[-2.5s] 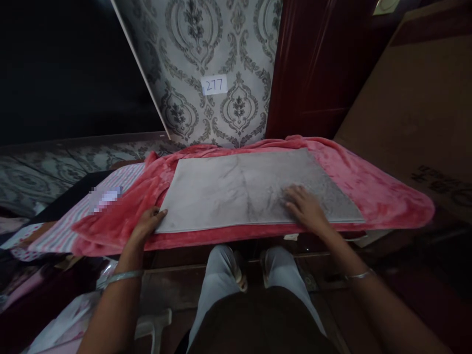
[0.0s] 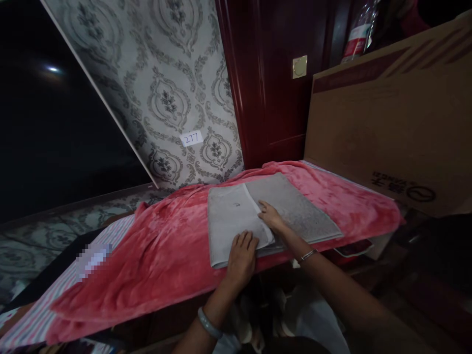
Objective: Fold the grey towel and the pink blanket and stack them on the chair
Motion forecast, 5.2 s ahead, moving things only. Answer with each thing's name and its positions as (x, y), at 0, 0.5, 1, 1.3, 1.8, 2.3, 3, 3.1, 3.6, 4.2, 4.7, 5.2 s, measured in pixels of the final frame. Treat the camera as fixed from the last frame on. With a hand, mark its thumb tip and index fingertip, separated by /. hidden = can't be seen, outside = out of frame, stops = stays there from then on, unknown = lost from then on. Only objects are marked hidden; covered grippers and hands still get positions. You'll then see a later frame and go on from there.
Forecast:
grey towel: (264, 216) (266, 215) (265, 217) (266, 214) (267, 217) (257, 214) (256, 211) (256, 210) (256, 213) (238, 217) stops
left hand: (248, 252)/(258, 240) (252, 262)/(263, 244) (248, 251)/(248, 231) (247, 254)/(249, 232) (247, 254)/(250, 233) (246, 249)/(249, 232) (245, 244)/(248, 229) (246, 244)/(248, 229) (246, 245)/(248, 230) (226, 227)/(224, 217) (230, 200)/(227, 200) (227, 186)/(224, 177)
right hand: (258, 217)/(255, 202) (250, 203)/(252, 193) (242, 190)/(244, 183) (243, 190)/(244, 183) (234, 197)/(235, 192) (270, 241)/(264, 228) (338, 223)/(338, 225) (336, 223)/(337, 227) (317, 215)/(323, 220) (244, 241)/(237, 238) (246, 231)/(237, 228) (241, 247)/(228, 242)

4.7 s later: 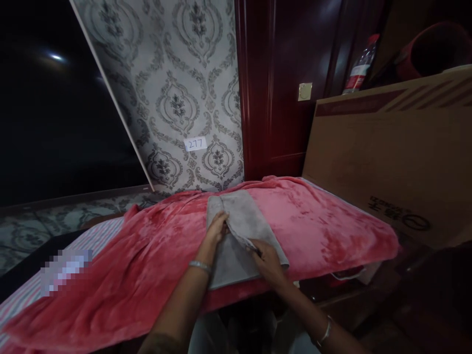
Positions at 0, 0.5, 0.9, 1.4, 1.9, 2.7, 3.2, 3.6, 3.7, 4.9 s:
left hand: (231, 211)/(228, 211) (229, 195)/(226, 186) (225, 203)/(225, 197) (225, 203)/(224, 195) (223, 201)/(223, 193) (251, 208)/(250, 199) (238, 209)/(236, 200) (242, 217)/(242, 207) (242, 233)/(245, 220) (221, 283)/(236, 268)
right hand: (248, 247)/(238, 242) (241, 264)/(227, 257) (231, 271)/(224, 267) (244, 264)/(242, 243) (238, 262)/(233, 241) (241, 258)/(237, 236) (242, 258)/(237, 236) (242, 255)/(238, 235) (241, 255)/(239, 236) (280, 255)/(279, 244)

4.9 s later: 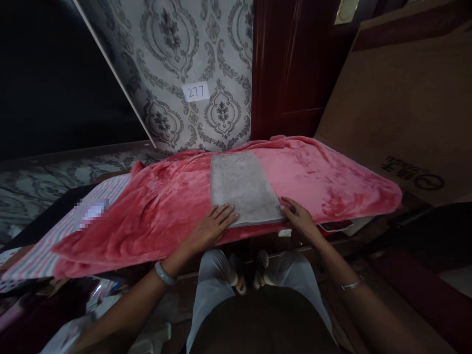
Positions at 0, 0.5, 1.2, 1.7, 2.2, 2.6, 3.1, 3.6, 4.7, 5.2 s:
grey towel: (242, 187) (242, 184) (242, 182) (239, 186) (240, 199) (242, 203) (243, 211) (246, 218) (247, 220) (249, 238)
left hand: (223, 227)/(237, 216) (225, 219)/(236, 209) (222, 211)/(233, 202) (218, 218)/(231, 209) (211, 240)/(226, 231) (209, 233)/(221, 215) (219, 246)/(230, 228) (221, 261)/(231, 238) (222, 247)/(233, 225) (227, 263)/(236, 240)
right hand: (278, 206)/(278, 198) (272, 201)/(271, 189) (280, 212)/(272, 192) (275, 217)/(260, 203) (279, 235)/(263, 222) (275, 227)/(272, 211) (273, 236)/(266, 219) (279, 234)/(275, 219) (274, 232)/(266, 218) (274, 243)/(270, 223)

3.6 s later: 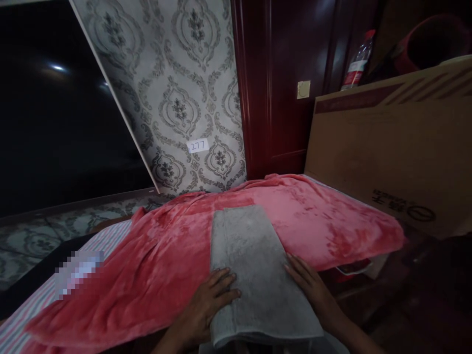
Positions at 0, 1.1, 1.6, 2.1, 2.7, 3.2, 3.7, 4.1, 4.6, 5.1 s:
grey towel: (254, 267) (256, 269) (260, 294) (262, 297) (268, 299) (303, 302) (376, 309) outside outside outside
left hand: (231, 330)/(240, 295) (231, 309)/(241, 277) (238, 333)/(246, 298) (227, 321)/(237, 284) (232, 308)/(243, 283) unknown
right hand: (293, 287)/(285, 267) (287, 284)/(276, 266) (289, 300)/(281, 272) unknown

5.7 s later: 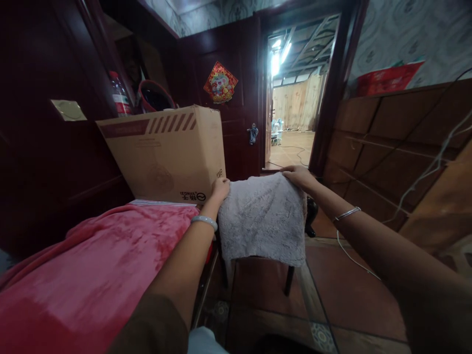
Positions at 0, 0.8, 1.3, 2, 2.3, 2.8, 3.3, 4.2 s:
left hand: (229, 182)/(232, 182) (229, 175)/(230, 171) (227, 181)/(232, 181) (235, 185)/(234, 183) (230, 187)/(228, 187) (230, 186)/(228, 187) (250, 204)/(247, 180) (237, 216)/(237, 187)
right hand: (281, 174)/(278, 173) (282, 174)/(280, 173) (286, 177)/(283, 179) (278, 174)/(277, 175) (277, 174)/(277, 175) (284, 175)/(282, 175) (261, 191)/(262, 178) (256, 194)/(256, 178)

